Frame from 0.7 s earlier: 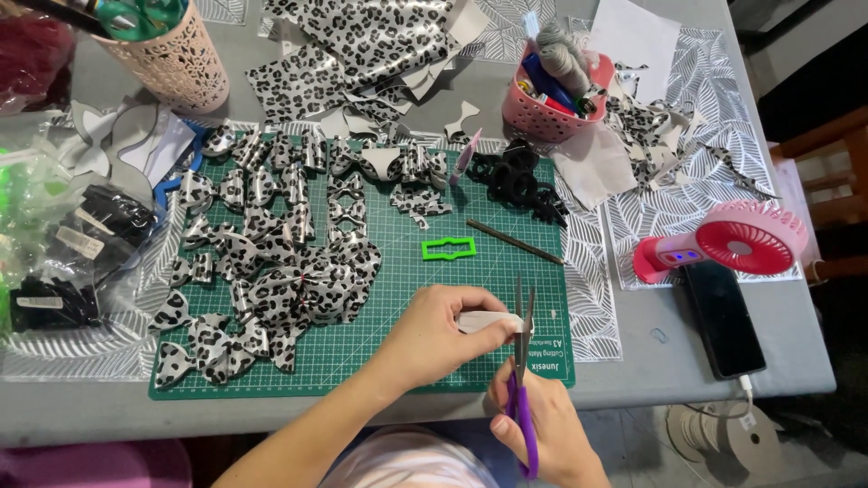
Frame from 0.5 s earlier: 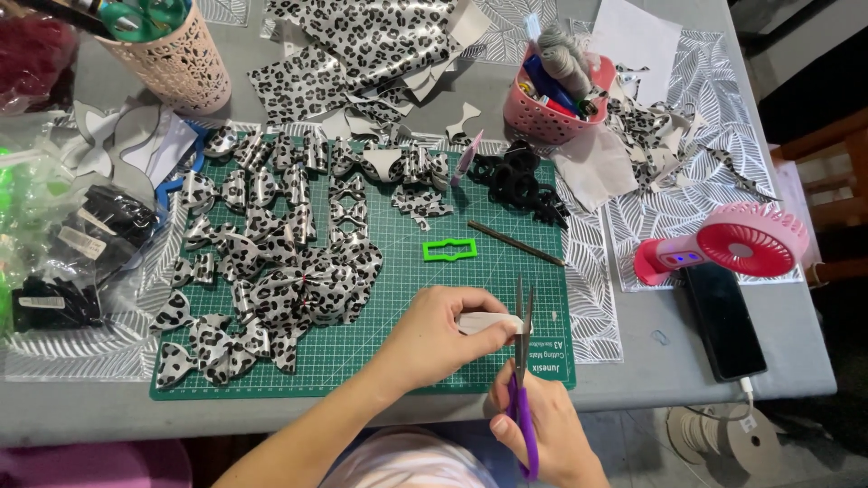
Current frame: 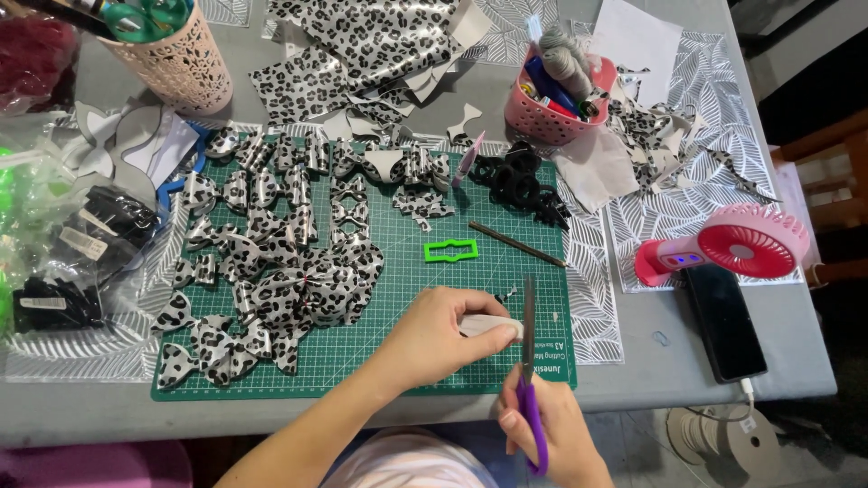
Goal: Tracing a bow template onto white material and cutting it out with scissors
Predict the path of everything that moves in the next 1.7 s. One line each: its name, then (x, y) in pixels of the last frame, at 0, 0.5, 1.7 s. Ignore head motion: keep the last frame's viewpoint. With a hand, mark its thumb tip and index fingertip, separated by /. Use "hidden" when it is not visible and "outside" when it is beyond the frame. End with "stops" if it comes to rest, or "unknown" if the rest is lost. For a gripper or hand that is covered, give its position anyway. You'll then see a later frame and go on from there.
purple-handled scissors: (528, 377) (552, 312) (508, 389)
white-backed leopard-print material piece: (490, 327) (492, 323) (501, 298)
left hand: (515, 333)/(509, 342) (508, 353)/(496, 308) (505, 327)/(493, 330)
right hand: (502, 408)/(514, 416) (511, 345)/(517, 347) (480, 416)/(486, 407)

